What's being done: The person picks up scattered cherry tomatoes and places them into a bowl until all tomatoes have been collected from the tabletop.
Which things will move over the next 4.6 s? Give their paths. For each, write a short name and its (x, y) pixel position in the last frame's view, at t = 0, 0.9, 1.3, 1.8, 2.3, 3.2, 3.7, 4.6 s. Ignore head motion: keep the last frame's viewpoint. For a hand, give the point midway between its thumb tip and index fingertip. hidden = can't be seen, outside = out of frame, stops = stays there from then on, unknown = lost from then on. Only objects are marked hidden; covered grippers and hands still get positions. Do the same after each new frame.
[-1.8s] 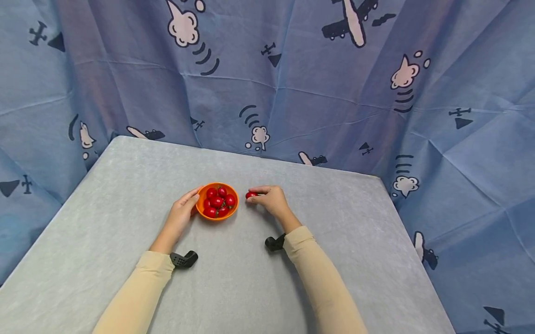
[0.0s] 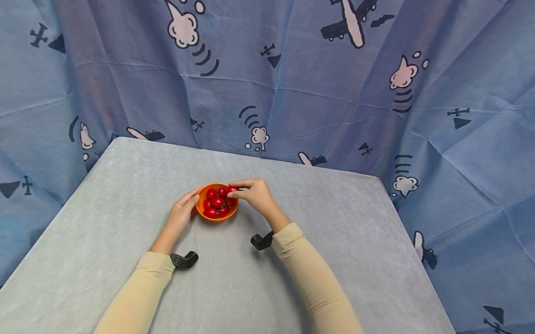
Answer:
red cherry tomato: (232, 192) (218, 195) (213, 197) (210, 200) (208, 201) (204, 205) stops
right hand: (237, 190) (224, 193) (219, 195) (215, 199) (214, 199) (231, 195) (268, 195) (309, 201)

